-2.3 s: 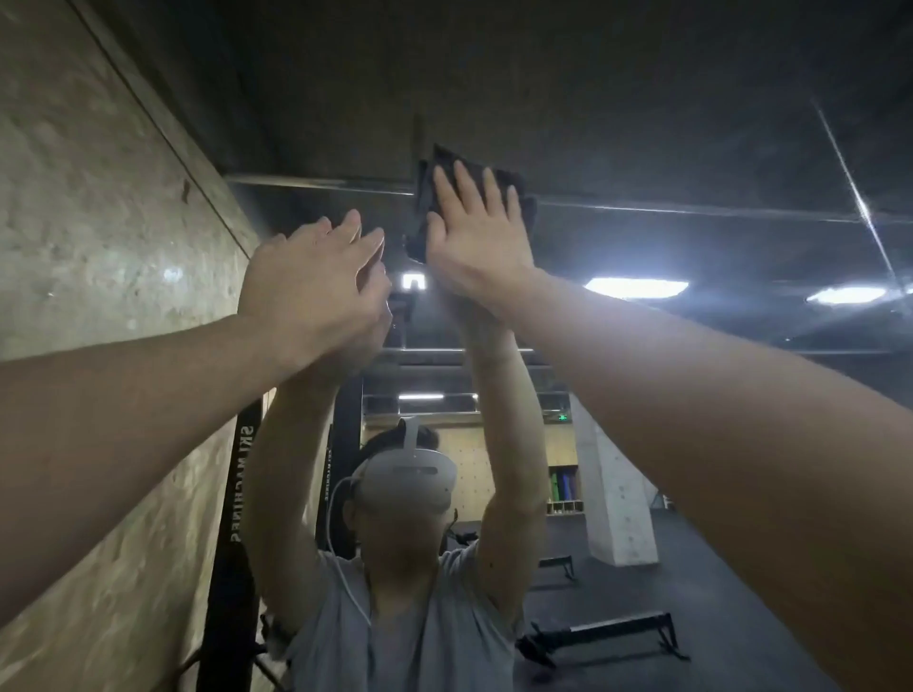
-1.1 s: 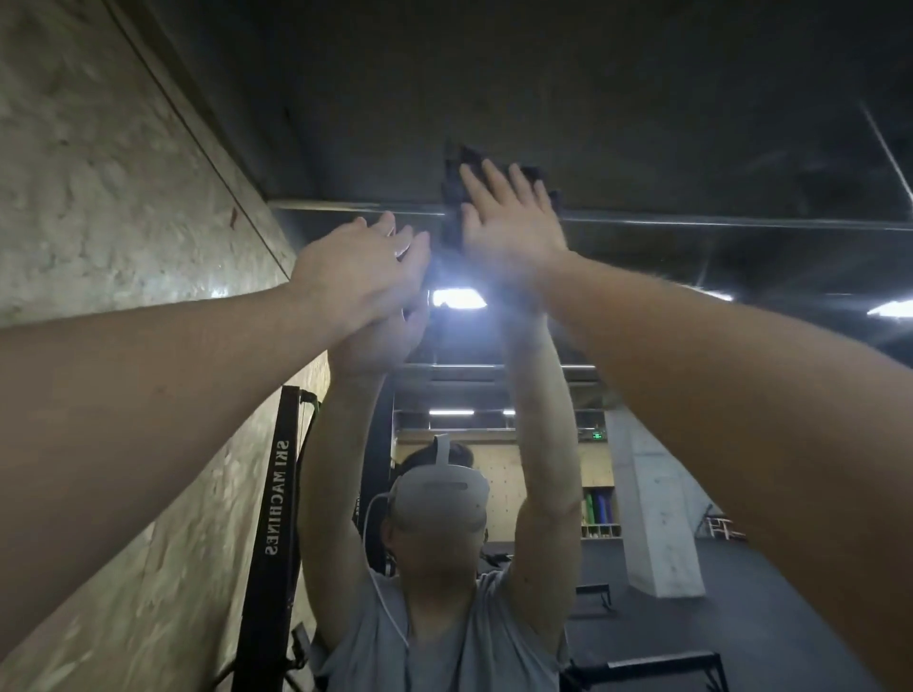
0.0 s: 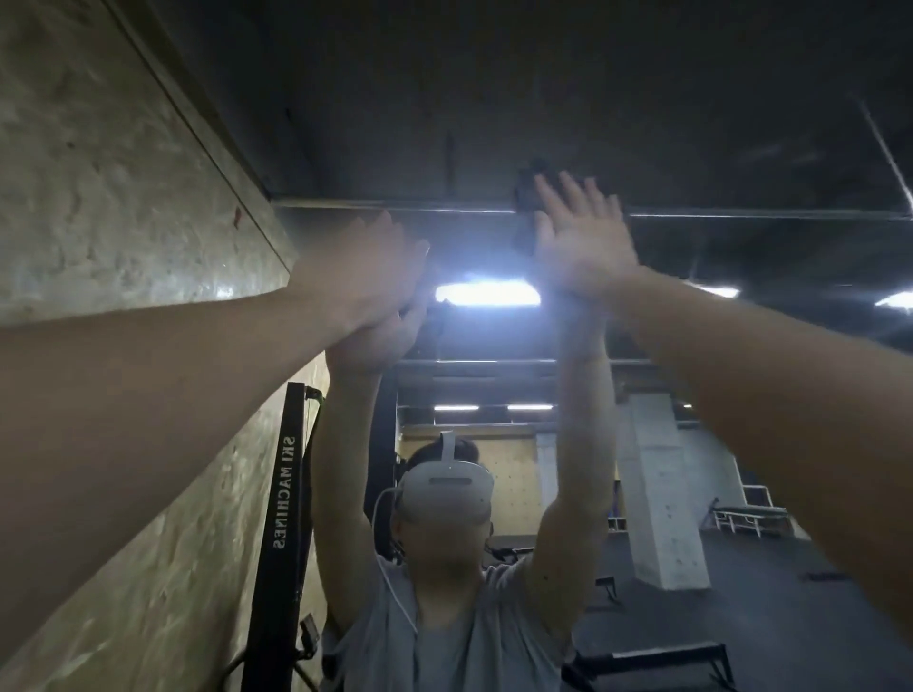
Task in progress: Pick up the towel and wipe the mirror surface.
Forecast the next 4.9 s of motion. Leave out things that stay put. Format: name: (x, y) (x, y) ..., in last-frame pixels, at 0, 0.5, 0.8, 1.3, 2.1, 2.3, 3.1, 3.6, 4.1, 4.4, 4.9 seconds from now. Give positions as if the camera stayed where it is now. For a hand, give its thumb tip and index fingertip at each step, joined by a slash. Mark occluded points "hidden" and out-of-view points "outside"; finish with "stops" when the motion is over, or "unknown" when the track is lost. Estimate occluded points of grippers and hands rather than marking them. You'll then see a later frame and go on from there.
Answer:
dark gray towel: (562, 211) (504, 174) (472, 187) (644, 262) (621, 315) (711, 329) (382, 332) (645, 377) (445, 448) (694, 411) (448, 459)
left hand: (423, 258)/(401, 236) (421, 262)/(413, 243) (425, 267)/(407, 240) (409, 300)/(396, 288) (436, 367)/(414, 334) (434, 365)/(414, 331) (327, 391)/(313, 352) (386, 435)/(380, 383) (384, 440)/(373, 387) (389, 456)/(368, 396) (398, 444)/(374, 387)
right hand: (543, 214)/(546, 175) (476, 174)/(478, 136) (450, 193)/(442, 158) (619, 268)/(636, 229) (598, 327)/(592, 282) (694, 345)/(697, 299) (367, 347)/(359, 304) (624, 391)/(645, 342) (421, 485)/(412, 423) (670, 411)/(679, 359) (432, 503)/(419, 437)

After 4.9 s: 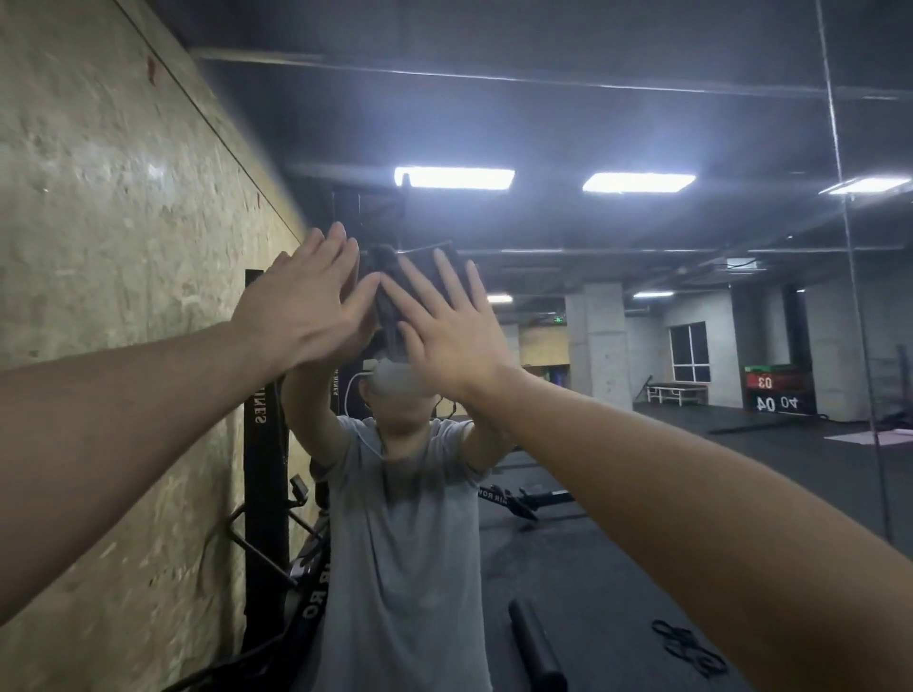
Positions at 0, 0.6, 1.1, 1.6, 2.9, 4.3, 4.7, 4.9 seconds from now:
dark gray towel: (417, 294) (552, 297) (394, 341) (594, 348) (411, 387) (338, 511) (577, 443) (638, 456)
left hand: (376, 275)/(350, 237) (314, 339)/(310, 292) (325, 337)/(312, 290) (321, 379)/(314, 330) (293, 422)/(300, 370) (283, 528)/(281, 467) (288, 528)/(282, 461) (292, 527)/(282, 461)
right hand: (405, 324)/(391, 278) (528, 307)/(556, 264) (391, 375)/(376, 334) (571, 364)/(597, 325) (379, 414)/(407, 360) (312, 557)/(305, 495) (561, 471)/(572, 419) (620, 464)/(656, 433)

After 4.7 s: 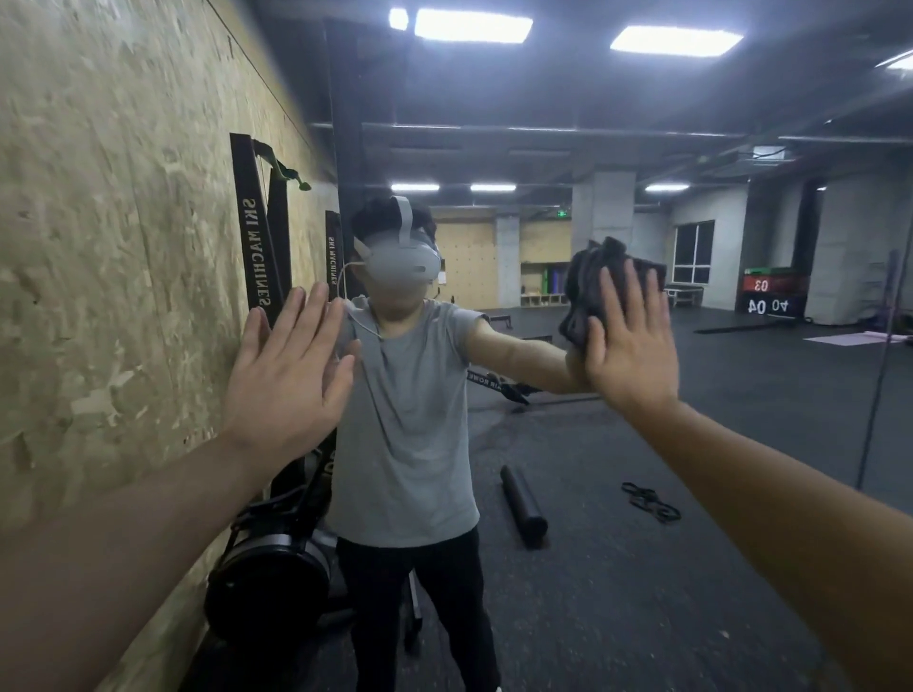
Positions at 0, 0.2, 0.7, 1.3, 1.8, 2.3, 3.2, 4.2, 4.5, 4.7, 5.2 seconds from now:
dark gray towel: (613, 294) (670, 309) (376, 338) (583, 318) (664, 334) (395, 394) (582, 418) (646, 431) (561, 440) (411, 469) (503, 474)
left hand: (342, 357)/(327, 300) (346, 357)/(328, 300) (332, 364)/(323, 310) (371, 369)/(333, 318) (364, 415)/(341, 358) (353, 415)/(343, 358) (375, 461)/(367, 400) (382, 465)/(365, 403) (370, 477)/(360, 416) (320, 522)/(316, 458) (352, 533)/(324, 474)
right hand: (595, 320)/(611, 272) (652, 315)/(690, 289) (338, 374)/(351, 311) (565, 347)/(574, 296) (639, 354)/(672, 318) (359, 436)/(370, 381) (555, 428)/(598, 402) (627, 456)/(651, 413) (529, 459)/(571, 429) (374, 506)/(399, 450) (489, 506)/(490, 459)

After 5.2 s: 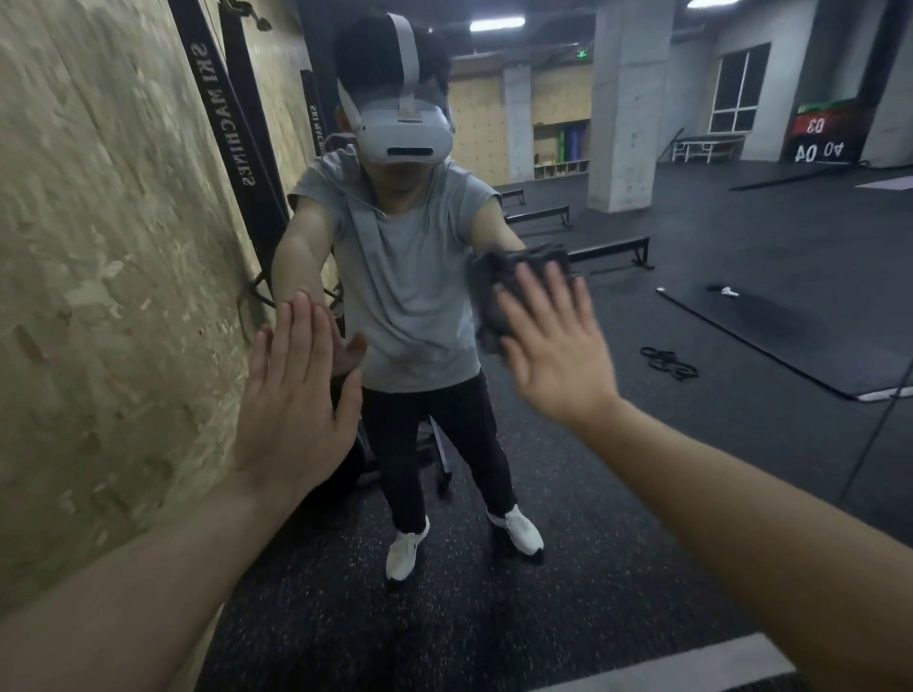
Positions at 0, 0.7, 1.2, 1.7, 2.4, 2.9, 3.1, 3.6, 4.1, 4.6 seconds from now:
dark gray towel: (522, 297) (454, 340) (479, 368) (636, 368) (439, 422) (699, 375) (673, 389) (366, 466) (624, 444) (485, 482)
left hand: (349, 365)/(308, 304) (352, 414)/(331, 347) (391, 451)/(370, 389) (395, 464)/(376, 406) (397, 467)/(373, 408) (434, 468)/(398, 418) (422, 484)/(390, 432) (349, 535)/(320, 486) (407, 540)/(382, 487) (399, 549)/(385, 499)
right hand: (507, 335)/(507, 278) (419, 376)/(449, 323) (473, 403)/(457, 359) (602, 380)/(651, 363) (434, 457)/(422, 418) (671, 400)/(715, 366) (636, 412)/(683, 384) (357, 513)/(342, 467) (605, 472)/(624, 430) (451, 514)/(468, 474)

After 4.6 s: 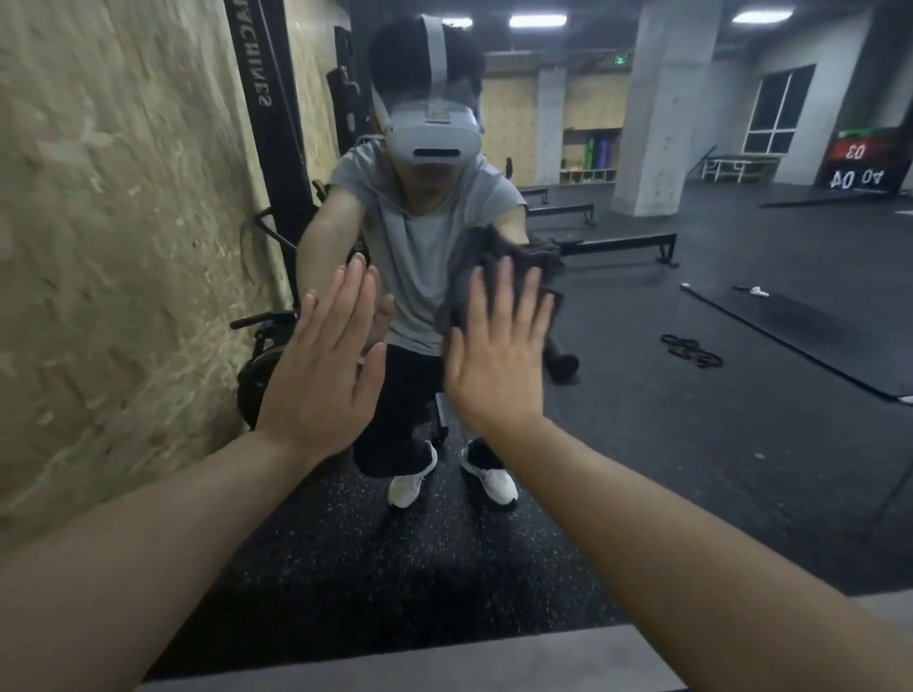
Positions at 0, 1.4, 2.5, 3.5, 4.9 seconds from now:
dark gray towel: (504, 282) (562, 368) (672, 413) (666, 444) (667, 483)
left hand: (377, 339)/(364, 274) (426, 436)/(401, 372) (444, 475)/(424, 414) (460, 498)/(440, 435) (423, 542)/(409, 489)
right hand: (452, 330)/(482, 265) (525, 405)/(549, 348) (630, 430)/(678, 395) (638, 472)/(667, 427) (637, 495)/(677, 467)

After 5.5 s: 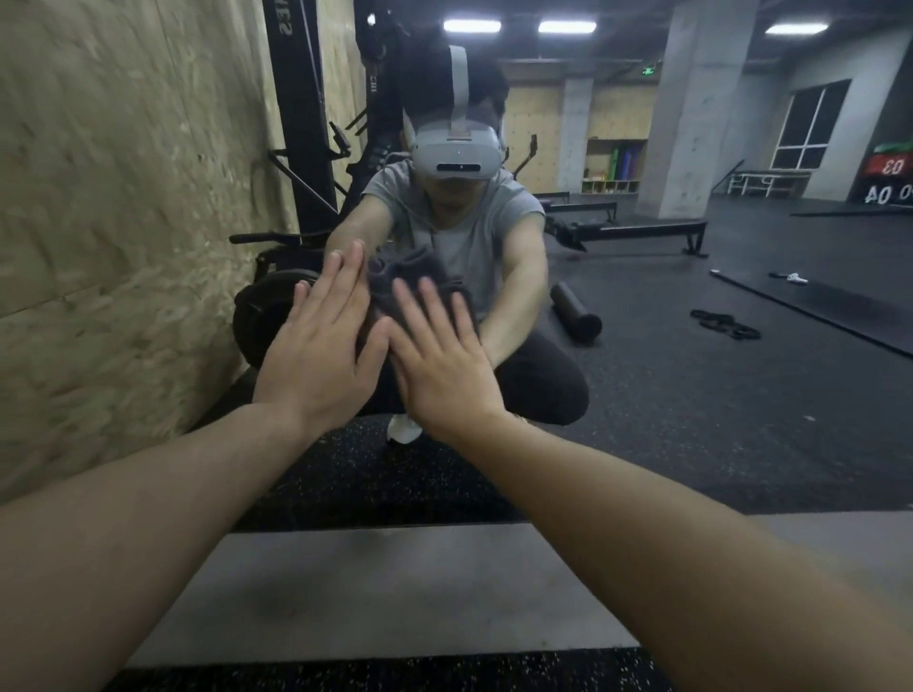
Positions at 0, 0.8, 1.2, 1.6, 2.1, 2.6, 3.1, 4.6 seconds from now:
dark gray towel: (417, 302) (706, 330) (406, 352) (601, 371) (610, 390) (437, 423) (629, 439) (459, 496)
left hand: (383, 319)/(364, 256) (428, 350)/(410, 289) (362, 396)/(339, 333) (409, 413)/(386, 349) (375, 444)/(351, 382) (361, 471)/(345, 408) (385, 479)/(368, 420) (350, 535)/(332, 478)
right hand: (401, 355)/(390, 303) (660, 346)/(717, 318) (394, 404)/(379, 349) (583, 409)/(585, 359) (564, 409)/(607, 378) (450, 467)/(419, 432) (619, 475)/(606, 434) (474, 534)/(433, 513)

